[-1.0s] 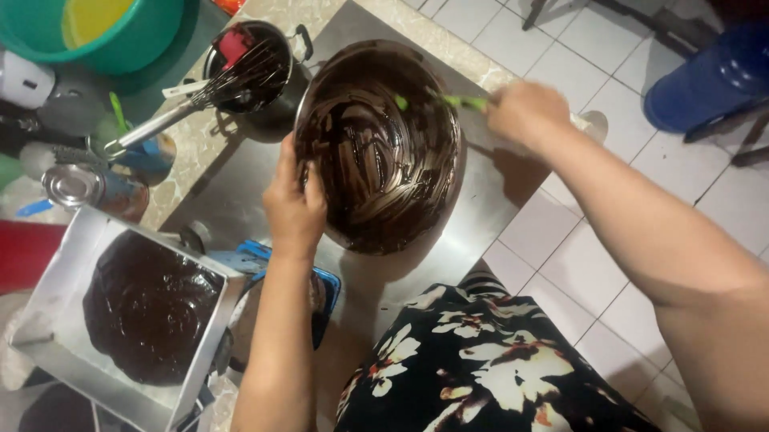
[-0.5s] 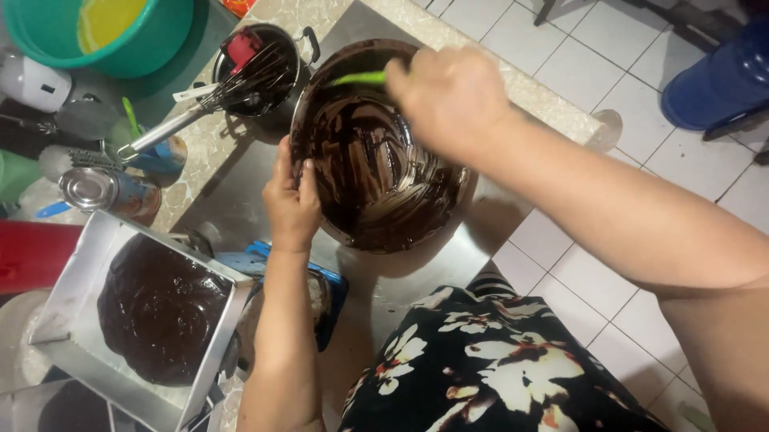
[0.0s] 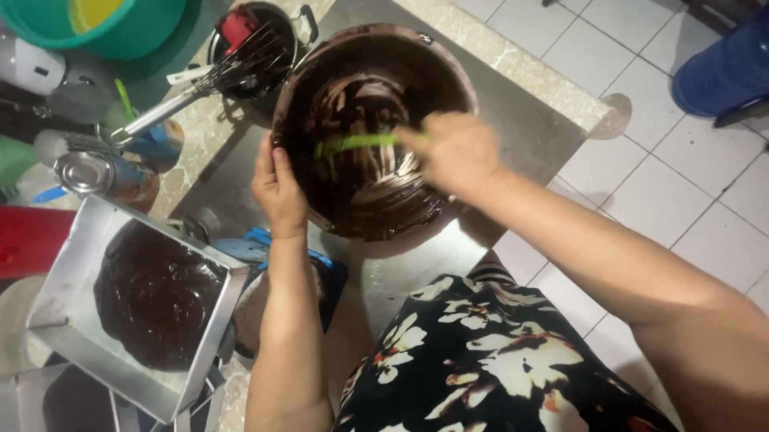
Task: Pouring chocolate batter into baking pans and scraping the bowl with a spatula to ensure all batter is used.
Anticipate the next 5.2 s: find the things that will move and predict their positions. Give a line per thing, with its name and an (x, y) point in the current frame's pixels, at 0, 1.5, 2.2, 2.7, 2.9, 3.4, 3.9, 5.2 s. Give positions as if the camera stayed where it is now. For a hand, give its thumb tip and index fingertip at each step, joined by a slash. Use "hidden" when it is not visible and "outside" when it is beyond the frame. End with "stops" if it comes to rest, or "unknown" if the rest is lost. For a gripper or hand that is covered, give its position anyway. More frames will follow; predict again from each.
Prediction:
chocolate-coated metal mixing bowl: (375, 132) (405, 136) (392, 131) (416, 137) (395, 136) (401, 132) (397, 136) (388, 123)
green spatula: (364, 142) (389, 172) (399, 124) (404, 140) (405, 147) (387, 136) (410, 88) (414, 105)
left hand: (277, 150)/(270, 131) (279, 151)/(315, 121) (264, 157)/(307, 127) (333, 142)/(339, 124) (306, 145)/(308, 123) (327, 146)/(331, 121) (323, 153)/(326, 129) (324, 131)/(318, 108)
right hand: (415, 155)/(394, 134) (412, 163)/(413, 166) (455, 119)/(434, 135) (398, 173)/(398, 175) (454, 155)/(463, 162) (415, 142)/(409, 138) (448, 99)/(440, 90) (448, 118)/(437, 109)

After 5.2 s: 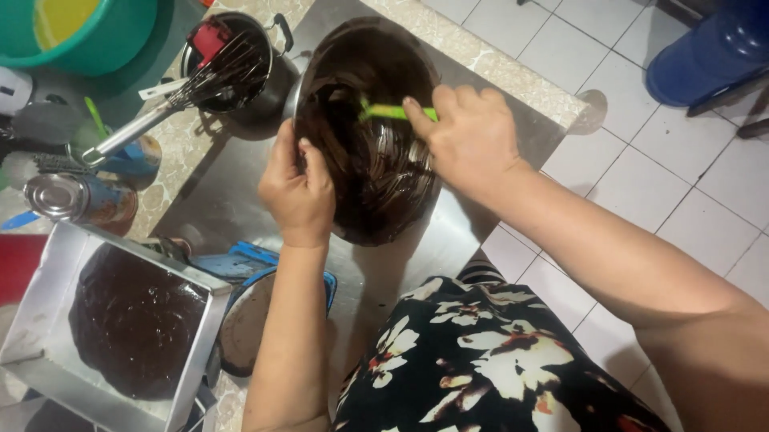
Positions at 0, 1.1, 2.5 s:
chocolate-coated metal mixing bowl: (367, 131) (374, 143) (371, 147)
green spatula: (392, 112) (401, 86) (415, 124)
left hand: (301, 142)/(294, 119) (315, 164)/(311, 141) (305, 171)/(298, 149)
right hand: (426, 123)/(415, 115) (446, 100)/(442, 98) (455, 133)/(466, 137)

